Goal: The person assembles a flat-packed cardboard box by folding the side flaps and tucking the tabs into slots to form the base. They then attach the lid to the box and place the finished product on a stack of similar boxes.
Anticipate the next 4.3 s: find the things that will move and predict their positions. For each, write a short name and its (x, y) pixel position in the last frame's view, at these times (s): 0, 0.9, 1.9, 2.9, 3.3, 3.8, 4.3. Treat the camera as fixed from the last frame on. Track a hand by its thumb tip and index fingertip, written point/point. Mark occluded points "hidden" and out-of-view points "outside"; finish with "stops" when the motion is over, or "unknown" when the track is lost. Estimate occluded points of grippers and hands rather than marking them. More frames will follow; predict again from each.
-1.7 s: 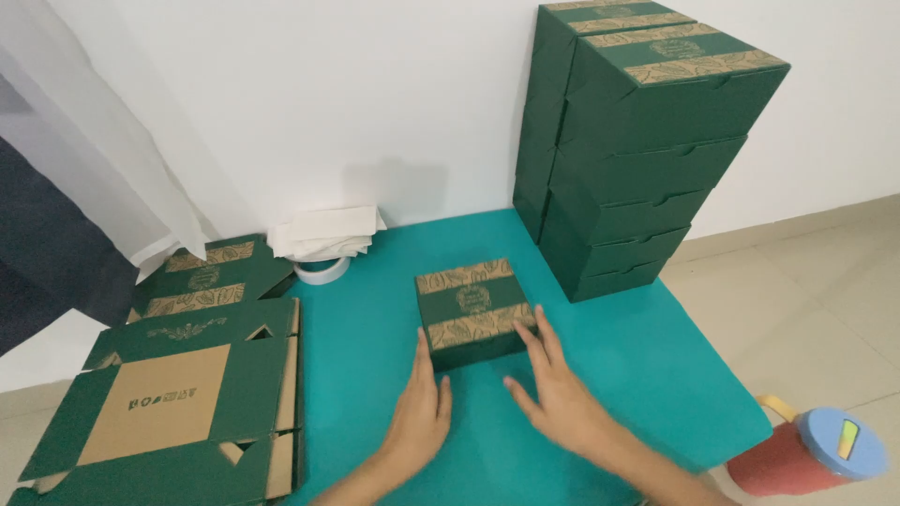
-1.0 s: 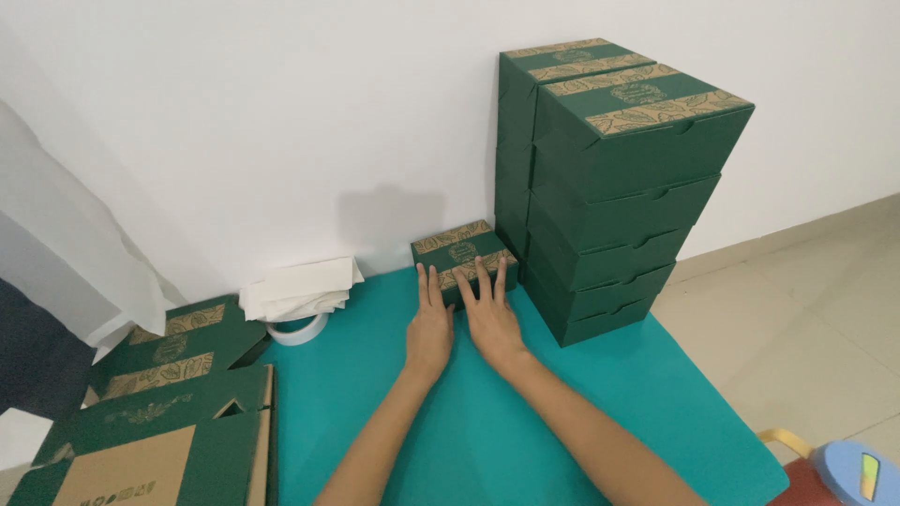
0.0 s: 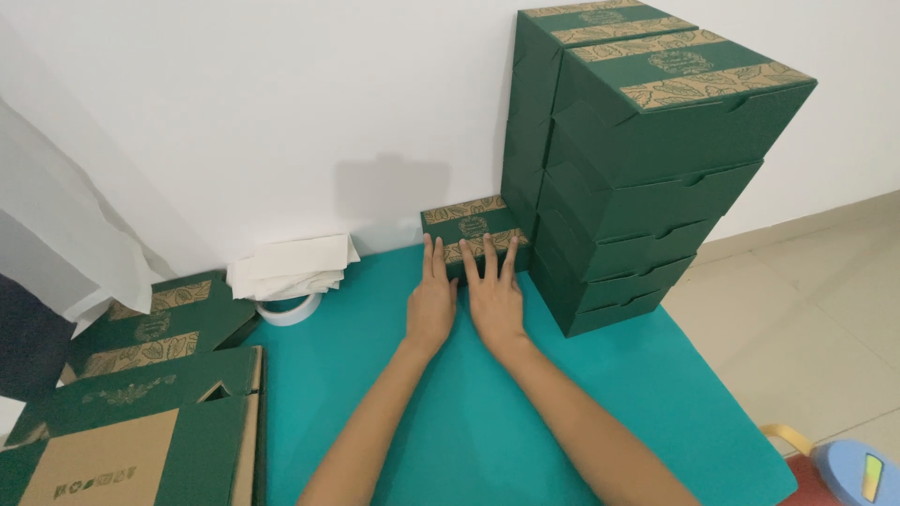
assembled green box with gold leaf bands: (474, 236) (442, 267) (446, 376) stops
flat green and brown cardboard box blank: (124, 415) (124, 415) (124, 415) (132, 425) (137, 417) (83, 413) (132, 375)
left hand: (453, 280)/(439, 239) (431, 341)/(415, 289) outside outside outside outside outside
right hand: (488, 277)/(463, 241) (474, 286)/(462, 246) outside/(492, 462) outside/(489, 472) outside/(487, 480) outside/(485, 487) outside/(477, 489)

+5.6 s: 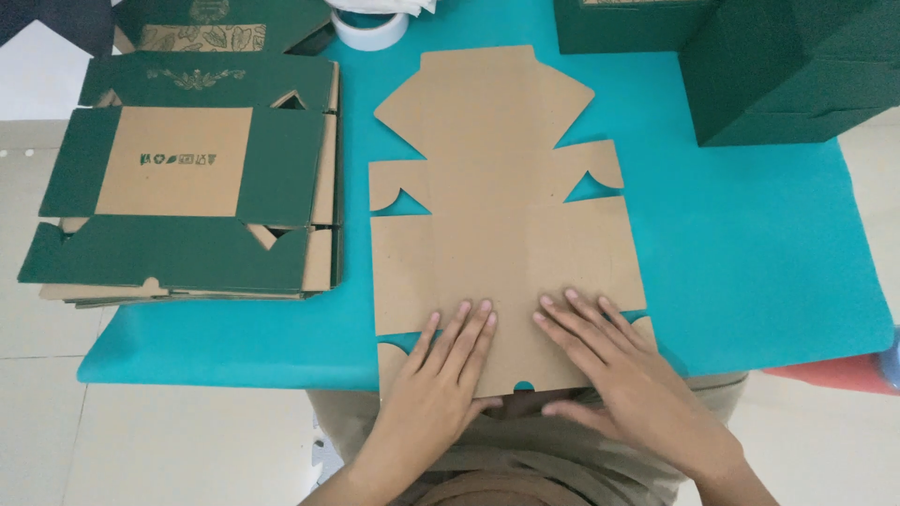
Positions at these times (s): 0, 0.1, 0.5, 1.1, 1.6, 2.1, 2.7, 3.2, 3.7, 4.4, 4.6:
left hand: (504, 403)/(493, 315) (467, 371)/(495, 320) (447, 372)/(468, 361) (483, 330)/(479, 276) (480, 329)/(469, 273) (487, 374)/(481, 316) (516, 403)/(500, 339) (504, 394)/(495, 337) (491, 390)/(475, 336) (493, 354)/(463, 274) (469, 359)/(435, 282)
right hand: (541, 411)/(534, 314) (569, 381)/(536, 320) (593, 378)/(547, 342) (561, 308)/(545, 271) (551, 308)/(557, 285) (555, 364)/(560, 310) (526, 388)/(519, 336) (539, 382)/(530, 337) (565, 378)/(552, 336) (541, 347)/(548, 278) (559, 349)/(589, 274)

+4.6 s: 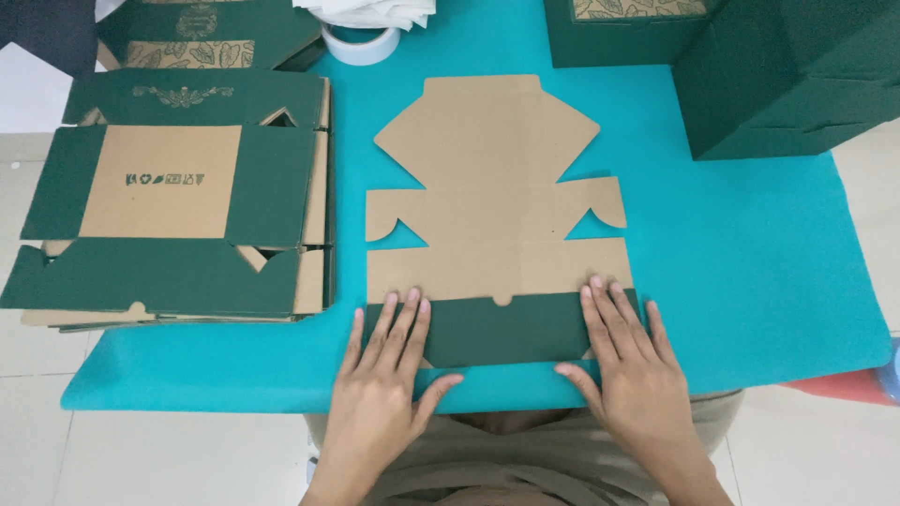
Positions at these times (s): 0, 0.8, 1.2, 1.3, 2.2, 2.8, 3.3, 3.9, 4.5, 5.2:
flat green and brown cardboard box blank: (495, 236) (499, 254) (513, 306) (511, 283) (511, 243) stops
left hand: (464, 378)/(428, 301) (495, 425)/(473, 323) (437, 426)/(470, 383) (446, 376)/(441, 375) (456, 235)/(472, 204) (467, 264)/(474, 215) (491, 291)/(498, 219) (492, 283)/(456, 216) (496, 376)/(486, 304) (500, 325)/(476, 260)
right hand: (555, 366)/(584, 290) (514, 416)/(547, 310) (629, 436)/(573, 384) (631, 385)/(580, 356) (565, 236)/(539, 209) (535, 273)/(549, 203) (513, 272)/(509, 213) (531, 279)/(563, 216) (527, 381)/(533, 314) (558, 266)/(557, 223)

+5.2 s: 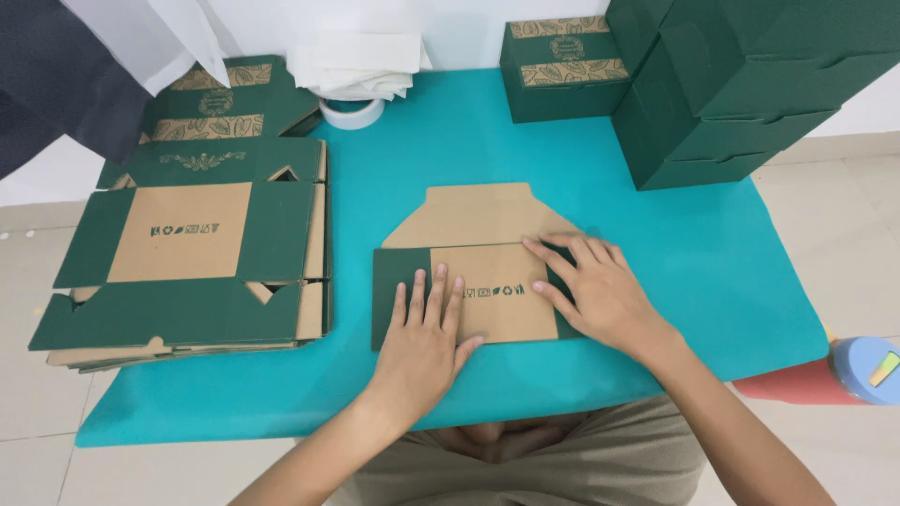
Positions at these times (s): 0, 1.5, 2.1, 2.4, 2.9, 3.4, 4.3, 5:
left hand: (484, 342)/(460, 287) (505, 297)/(479, 227) (503, 299)/(479, 228) (504, 300)/(479, 229) (504, 299)/(479, 229) (503, 291)/(500, 236) (481, 269)/(491, 284) (481, 266)/(500, 266)
right hand: (530, 286)/(527, 250) (558, 265)/(541, 224) (556, 279)/(537, 244) (560, 294)/(539, 249) (559, 323)/(541, 275) (565, 336)/(553, 292) (561, 265)/(550, 258) (549, 281)/(552, 271)

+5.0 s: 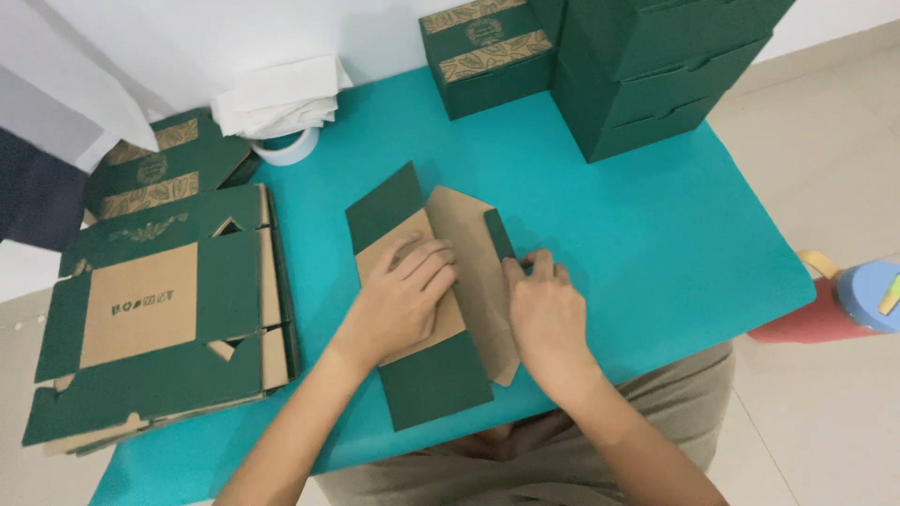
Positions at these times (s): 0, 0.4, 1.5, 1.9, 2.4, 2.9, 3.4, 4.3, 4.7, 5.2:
flat green and brown cardboard box blank: (439, 292) (435, 293) (431, 303) (445, 330) (447, 332) (446, 336) (434, 320) (450, 294) (435, 296) (436, 292)
left hand: (427, 286)/(450, 280) (423, 286)/(436, 280) (468, 408)/(480, 381) (480, 447)/(478, 423) (463, 427)/(437, 339) (443, 434)/(434, 331) (421, 362)/(419, 333) (389, 267)/(380, 251) (447, 353)/(418, 298) (437, 360)/(430, 306)
right hand: (512, 281)/(514, 270) (513, 278)/(524, 253) (463, 190)/(447, 160) (495, 406)/(468, 384) (491, 408)/(462, 375) (496, 413)/(473, 377) (484, 351)/(473, 334) (473, 247)/(484, 203) (479, 339)/(455, 292) (460, 347)/(443, 301)

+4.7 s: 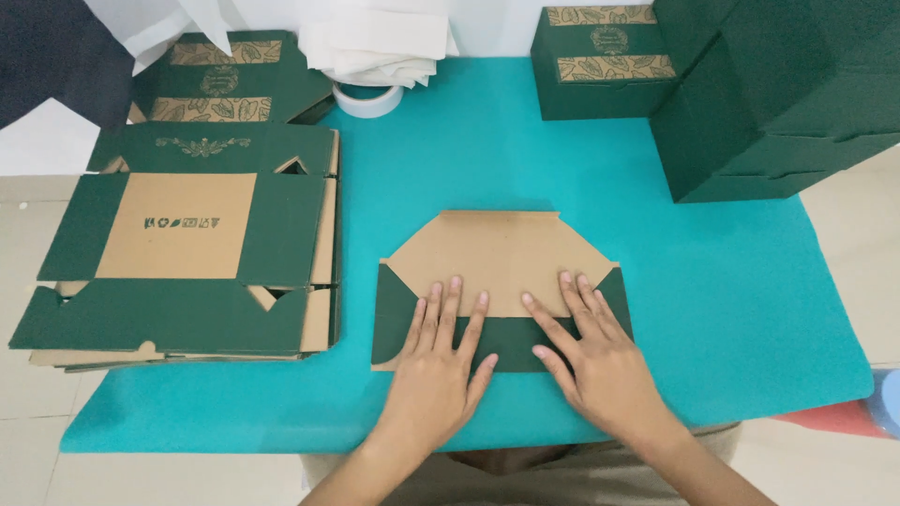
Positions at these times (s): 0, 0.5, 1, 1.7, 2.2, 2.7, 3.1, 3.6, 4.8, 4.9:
left hand: (498, 358)/(485, 294) (487, 363)/(494, 305) (496, 371)/(491, 308) (488, 369)/(440, 305) (528, 357)/(537, 296) (551, 375)/(546, 297) (548, 378)/(527, 284) (550, 375)/(528, 281) (450, 282)/(394, 220) (445, 281)/(393, 217)
right hand: (535, 351)/(525, 297) (513, 354)/(508, 303) (522, 354)/(511, 312) (551, 351)/(555, 305) (557, 300)/(608, 242) (558, 297)/(546, 252) (559, 269)/(546, 233) (548, 289)/(539, 251) (535, 330)/(536, 292) (535, 329)/(527, 282)

